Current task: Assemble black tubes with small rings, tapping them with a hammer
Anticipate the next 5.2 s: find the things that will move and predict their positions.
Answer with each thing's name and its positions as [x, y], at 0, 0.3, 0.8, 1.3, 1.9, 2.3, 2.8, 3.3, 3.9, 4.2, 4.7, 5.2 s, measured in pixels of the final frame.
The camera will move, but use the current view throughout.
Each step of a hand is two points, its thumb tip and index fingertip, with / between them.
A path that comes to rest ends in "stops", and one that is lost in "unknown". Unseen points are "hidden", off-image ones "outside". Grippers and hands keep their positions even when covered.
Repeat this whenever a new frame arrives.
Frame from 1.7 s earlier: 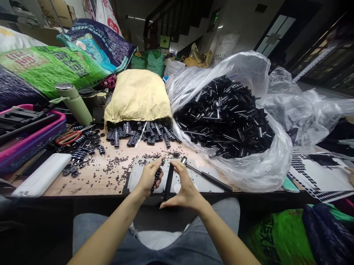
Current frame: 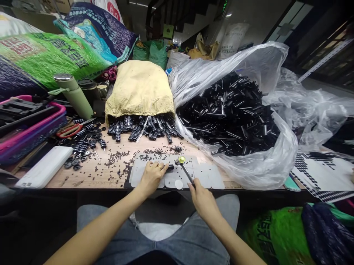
hammer with yellow-green face and black handle: [194, 185] [179, 183] [200, 174] [205, 179] [205, 179] [205, 179] [205, 179] [205, 179] [205, 179] [205, 179] [205, 179] [191, 182]
black and silver ringed roller 1: [161, 169] [161, 172] [171, 209] hidden hidden hidden hidden hidden hidden hidden hidden hidden
black tube piece 1: [165, 166] [160, 169] [171, 207] hidden hidden hidden hidden hidden hidden hidden hidden hidden
black and silver ringed roller 2: hidden hidden hidden hidden [154, 161] [155, 160] [151, 166] [160, 168] [163, 174] [163, 175] [164, 170] [162, 174]
black tube piece 2: hidden hidden hidden hidden [167, 161] [165, 164] [172, 176] [174, 176] [167, 173] [166, 175] [167, 168] [160, 171]
left hand: [161, 171]/[169, 165] [176, 184]/[174, 165] [163, 157]/[164, 150] [138, 135]/[139, 133] [164, 153]/[163, 155] [167, 161]/[165, 157] [155, 168]/[155, 162] [164, 152]/[168, 151] [170, 157]/[172, 163] [169, 159]/[172, 165] [164, 173]/[170, 167] [176, 184]/[174, 167]
right hand: [191, 183]/[193, 187] [177, 183]/[176, 185] [197, 173]/[200, 177] [201, 142]/[202, 140] [173, 155]/[166, 153] [162, 178]/[169, 148] [168, 189]/[174, 163] [169, 192]/[178, 158] [163, 190]/[170, 156] [163, 190]/[171, 159] [199, 174]/[201, 176] [186, 182]/[183, 189]

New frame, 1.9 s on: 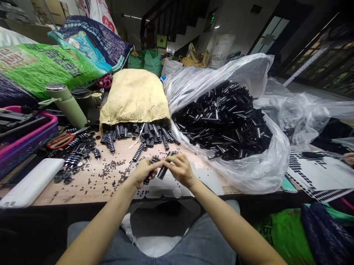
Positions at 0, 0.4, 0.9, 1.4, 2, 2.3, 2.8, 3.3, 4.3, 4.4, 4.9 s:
hammer with yellow-green face and black handle: [203, 186] [203, 186] [203, 186] [203, 186] [203, 186] [203, 186] [204, 185] [189, 190] [195, 191] stops
black and silver ringed roller 2: [151, 169] [152, 168] [148, 174] [157, 176] [161, 183] [161, 184] [161, 178] [159, 182] hidden hidden hidden
black tube piece 2: [164, 168] [163, 171] [170, 183] [172, 184] [165, 182] [164, 183] [165, 176] [158, 180] hidden hidden hidden
black and silver ringed roller 3: [138, 152] [138, 152] [138, 152] [138, 152] [138, 152] [138, 152] [138, 152] [138, 152] [144, 152] [150, 162] [159, 170]
black tube piece 3: hidden hidden hidden hidden hidden hidden hidden hidden [192, 144] [184, 147] [167, 176]
left hand: [161, 160]/[160, 162] [164, 169]/[162, 164] [152, 177]/[152, 170] [161, 160]/[165, 158] [167, 164]/[169, 170] [167, 166]/[170, 173] [162, 181]/[167, 174] [174, 192]/[172, 174] [151, 150]/[150, 147] [158, 155]/[158, 157] [167, 166]/[166, 166]
right hand: [170, 162]/[163, 160] [159, 187]/[166, 155] [166, 198]/[171, 170] [167, 202]/[175, 165] [161, 200]/[167, 164] [161, 200]/[168, 167] [197, 180]/[199, 182] [184, 191]/[181, 197] [192, 142]/[190, 144] [184, 153]/[184, 154] [168, 189]/[168, 157]

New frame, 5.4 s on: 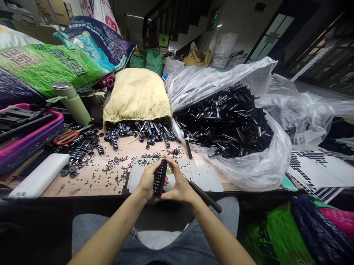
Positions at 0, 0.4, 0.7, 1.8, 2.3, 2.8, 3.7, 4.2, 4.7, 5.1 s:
hammer with yellow-green face and black handle: [196, 188] [196, 188] [196, 188] [181, 182] [190, 181] [193, 185] stops
black and silver ringed roller 3: [158, 180] [155, 179] [158, 173] [157, 181] hidden hidden hidden hidden hidden hidden
black and silver ringed roller 4: hidden hidden hidden hidden hidden [144, 150] [142, 166] [136, 163] [143, 162] [151, 167]
left hand: [162, 161]/[165, 165] [160, 164]/[164, 164] [156, 177]/[159, 167] [171, 182]/[174, 175] [142, 139]/[142, 138] [144, 157]/[143, 152] [148, 166]/[146, 155] [142, 159]/[143, 158] [148, 161]/[148, 154] [158, 167]/[158, 159]
right hand: [159, 200]/[168, 158] [156, 194]/[163, 161] [166, 184]/[170, 167] [178, 180]/[179, 187] [184, 169]/[187, 172] [182, 161]/[182, 162] [189, 154]/[188, 154] [150, 147]/[152, 146] [149, 158]/[148, 154] [162, 168]/[156, 163]

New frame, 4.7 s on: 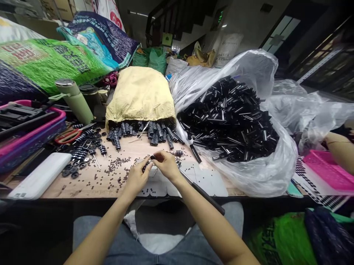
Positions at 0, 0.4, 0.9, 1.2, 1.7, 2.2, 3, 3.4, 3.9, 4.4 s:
hammer with yellow-green face and black handle: [197, 188] [197, 188] [197, 188] [197, 188] [197, 188] [197, 188] [207, 196] [190, 193] [206, 184] hidden
black and silver ringed roller 4: [147, 165] [155, 170] [164, 168] [167, 174] [166, 186] [169, 181] [174, 182] [171, 181] hidden hidden
black tube piece 4: [196, 154] [196, 154] [173, 173] [175, 185] [172, 186] [171, 180] [176, 181] [172, 179] hidden hidden
short black and silver ring stack: [179, 153] [179, 153] [179, 153] [179, 153] [179, 153] [179, 153] [179, 153] [179, 153] [179, 153] [166, 155]
left hand: [152, 164]/[152, 156] [162, 170]/[163, 161] [175, 169]/[172, 168] [176, 172]/[176, 168] [172, 169]/[173, 167] [172, 180]/[173, 168] [180, 192]/[182, 179] [180, 190]/[184, 179] [157, 163]/[157, 164] [101, 160]/[96, 160]
right hand: [153, 160]/[152, 157] [167, 172]/[160, 166] [178, 180]/[179, 171] [172, 203]/[176, 166] [166, 205]/[173, 167] [166, 192]/[171, 167] [205, 197]/[204, 207] [187, 193]/[188, 201] [200, 178]/[204, 180] [166, 156]/[165, 154]

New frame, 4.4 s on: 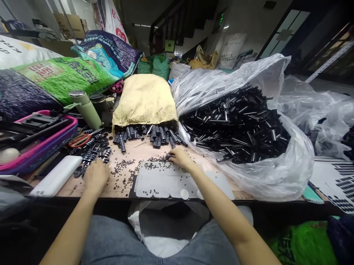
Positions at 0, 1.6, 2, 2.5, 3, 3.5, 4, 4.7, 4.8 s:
hammer with yellow-green face and black handle: hidden [213, 188] [213, 188] [213, 188] [213, 188] [213, 188] [213, 188] [181, 203] [188, 192]
black and silver ringed roller 5: hidden [161, 175] [170, 177] [163, 180] [168, 184] [177, 179] [174, 177] [169, 178] [169, 178]
black tube piece 5: hidden [180, 160] [173, 177] [175, 186] [172, 183] [179, 178] [176, 175] [170, 175] [170, 175]
short black and silver ring stack: [169, 157] [133, 157] stops
left hand: [108, 162]/[103, 162] [170, 161]/[169, 166] [172, 176]/[172, 175] [167, 164]/[172, 163] [175, 166]/[175, 172] [179, 173]/[181, 169] [167, 181]/[177, 175] [181, 187]/[183, 173] [180, 185]/[183, 176]
right hand: [169, 157]/[168, 156] [184, 164]/[180, 160] [177, 168]/[172, 167] [168, 207]/[177, 166] [168, 202]/[174, 166] [173, 191]/[179, 164] [212, 187]/[213, 190] [181, 197]/[182, 206] [188, 190]/[187, 199]

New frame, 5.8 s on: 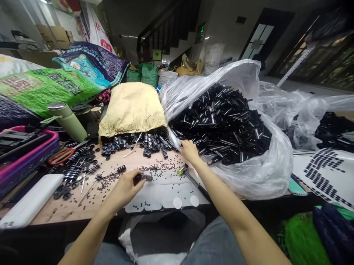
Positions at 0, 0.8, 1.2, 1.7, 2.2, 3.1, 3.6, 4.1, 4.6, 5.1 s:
hammer with yellow-green face and black handle: [200, 188] [200, 188] [200, 188] [200, 188] [200, 188] [167, 210] [200, 189] stops
black and silver ringed roller 6: [144, 177] [153, 184] [156, 187] [160, 192] [169, 186] [171, 206] [172, 217] hidden hidden hidden
black tube piece 6: hidden [164, 178] [162, 190] [163, 191] [171, 185] [171, 206] [172, 219] hidden hidden hidden
black and silver ringed roller 7: hidden hidden hidden hidden hidden hidden hidden [144, 161] [148, 177] [143, 180]
black tube piece 7: hidden hidden hidden hidden hidden hidden hidden [192, 150] [178, 172] [167, 197]
left hand: [147, 179]/[146, 176] [161, 170]/[161, 171] [158, 169]/[163, 170] [164, 172]/[167, 176] [170, 189]/[172, 176] [174, 202]/[173, 182] [153, 163]/[154, 160] [142, 168]/[142, 166] [150, 183]/[152, 172] [162, 188]/[163, 191]
right hand: [181, 147]/[179, 144] [159, 195]/[165, 161] [158, 218]/[164, 169] [159, 215]/[165, 171] [168, 195]/[172, 174] [171, 205]/[171, 210] [197, 186]/[201, 193] [190, 151]/[191, 149] [180, 169]/[178, 167] [164, 214]/[166, 178]

